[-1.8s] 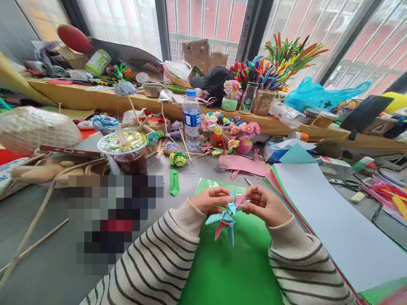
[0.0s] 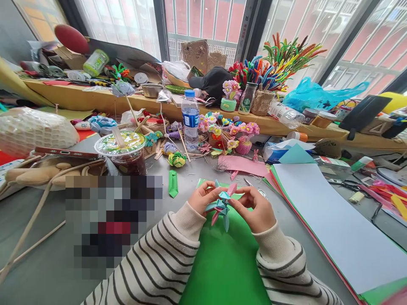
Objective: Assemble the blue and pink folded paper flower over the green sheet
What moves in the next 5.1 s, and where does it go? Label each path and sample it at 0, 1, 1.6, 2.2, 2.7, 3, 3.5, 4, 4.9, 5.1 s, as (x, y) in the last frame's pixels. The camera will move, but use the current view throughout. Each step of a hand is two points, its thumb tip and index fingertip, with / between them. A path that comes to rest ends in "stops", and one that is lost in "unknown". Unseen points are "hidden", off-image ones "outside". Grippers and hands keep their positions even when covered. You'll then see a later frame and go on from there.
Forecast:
blue and pink folded paper flower: (223, 205) (223, 213) stops
left hand: (224, 189)/(216, 188) (230, 194)/(223, 195) (234, 200)/(224, 200) (232, 200)/(226, 197) (231, 200)/(224, 199) (232, 202)/(225, 198) stops
right hand: (229, 198)/(234, 196) (232, 204)/(233, 202) (230, 206)/(235, 204) (229, 209)/(231, 206) (229, 211)/(230, 205) (229, 209)/(230, 204) stops

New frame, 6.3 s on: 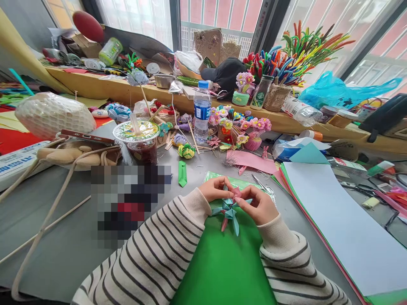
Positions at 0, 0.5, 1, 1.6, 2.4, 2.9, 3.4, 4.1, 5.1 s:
blue and pink folded paper flower: (229, 208) (229, 209) (230, 209) (229, 208) (234, 203) (233, 207) (236, 209) (236, 213) (232, 212)
left hand: (238, 197)/(231, 192) (238, 197)/(234, 191) (239, 195)/(231, 191) (239, 194)/(234, 191) (240, 195)/(237, 186) (237, 196)/(235, 195) (236, 198)/(237, 199) (236, 202)/(235, 201) (236, 195)/(233, 195)
right hand: (234, 197)/(238, 199) (236, 196)/(236, 198) (237, 195)/(237, 196) (237, 198)/(237, 198) (243, 192)/(242, 192) (242, 195)/(236, 194) (241, 199)/(238, 195) (237, 204)/(238, 200) (240, 199)/(238, 197)

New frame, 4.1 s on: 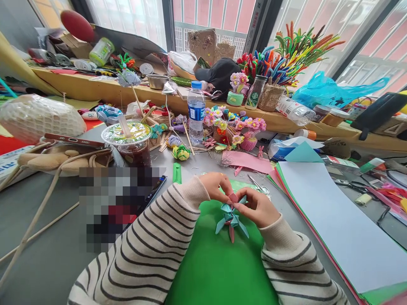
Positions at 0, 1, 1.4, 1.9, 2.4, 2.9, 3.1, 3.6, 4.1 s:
blue and pink folded paper flower: (231, 215) (228, 214) (230, 215) (230, 215) (233, 208) (233, 205) stops
left hand: (232, 204)/(230, 203) (232, 197)/(229, 197) (232, 196)/(230, 198) (232, 197)/(233, 191) (236, 197)/(236, 195) (232, 196)/(241, 191) (231, 193)/(238, 190) (232, 193)/(236, 193) (231, 195)/(240, 188)
right hand: (232, 206)/(233, 201) (235, 201)/(234, 198) (238, 201)/(235, 201) (238, 199)/(236, 194) (242, 196)/(239, 191) (244, 194)/(237, 191) (244, 195)/(236, 193) (244, 195)/(240, 194) (246, 195)/(240, 192)

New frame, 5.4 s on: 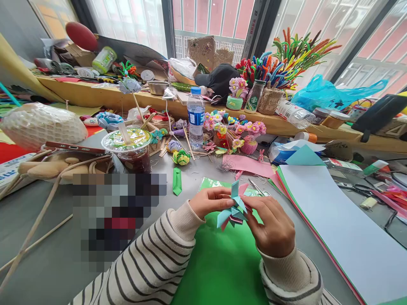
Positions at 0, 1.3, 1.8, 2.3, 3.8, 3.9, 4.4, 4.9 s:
blue and pink folded paper flower: (235, 210) (228, 221) (225, 219) (226, 216) (225, 221) (225, 221) (227, 218) (228, 212)
left hand: (236, 204)/(239, 196) (235, 202)/(232, 205) (235, 202)/(231, 203) (234, 197)/(231, 197) (234, 203)/(231, 206) (234, 203)/(231, 206) (232, 201)/(229, 204) (232, 194)/(227, 198)
right hand: (246, 205)/(240, 199) (236, 233)/(234, 217) (231, 222)/(228, 211) (236, 213)/(229, 207) (235, 229)/(229, 216) (236, 230)/(229, 217) (240, 238)/(232, 223) (240, 212)/(235, 205)

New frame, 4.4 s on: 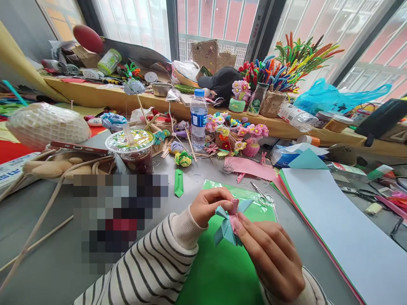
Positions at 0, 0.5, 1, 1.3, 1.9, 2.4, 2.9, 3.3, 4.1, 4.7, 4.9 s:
blue and pink folded paper flower: (230, 222) (231, 215) (235, 219) (236, 213) (235, 213) (234, 209) (240, 208) (237, 212) (236, 216) (231, 220) (233, 218)
left hand: (235, 204)/(231, 207) (235, 197)/(229, 201) (237, 200)/(232, 204) (235, 193)/(234, 191) (241, 200)/(236, 202) (239, 197)/(234, 198) (236, 197)/(230, 183) (234, 200)/(235, 194) (233, 203)/(237, 201) (233, 209)/(233, 208) (233, 208)/(233, 207)
right hand: (243, 243)/(235, 227) (243, 216)/(238, 209) (247, 213)/(238, 207) (250, 209)/(240, 202) (248, 211)/(240, 207) (246, 213)/(244, 202) (254, 205)/(246, 198) (250, 206)/(243, 200) (246, 207)/(237, 202) (241, 209)/(236, 209) (241, 207)/(235, 206)

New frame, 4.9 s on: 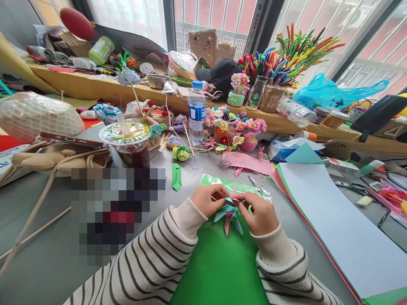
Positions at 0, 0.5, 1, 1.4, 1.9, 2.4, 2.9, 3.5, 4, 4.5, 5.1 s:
blue and pink folded paper flower: (230, 211) (230, 210) (231, 209) (232, 206) (233, 203) (232, 201) (238, 183) (230, 182) (237, 177) (226, 188) (228, 189)
left hand: (230, 201)/(231, 200) (229, 202)/(232, 201) (231, 200)/(232, 197) (230, 199)/(232, 198) (230, 196)/(234, 195) (231, 194)/(229, 190) (222, 176)/(225, 174) (230, 190)/(227, 181) (233, 190)/(227, 180) (233, 193)/(229, 186) (231, 188)/(219, 176)
right hand: (238, 200)/(232, 200) (239, 201)/(232, 200) (240, 200)/(233, 198) (240, 200)/(234, 198) (245, 200)/(238, 198) (244, 197)/(248, 183) (259, 186)/(261, 188) (240, 197)/(245, 196) (246, 193)/(245, 192) (237, 201)/(235, 208) (238, 199)/(234, 209)

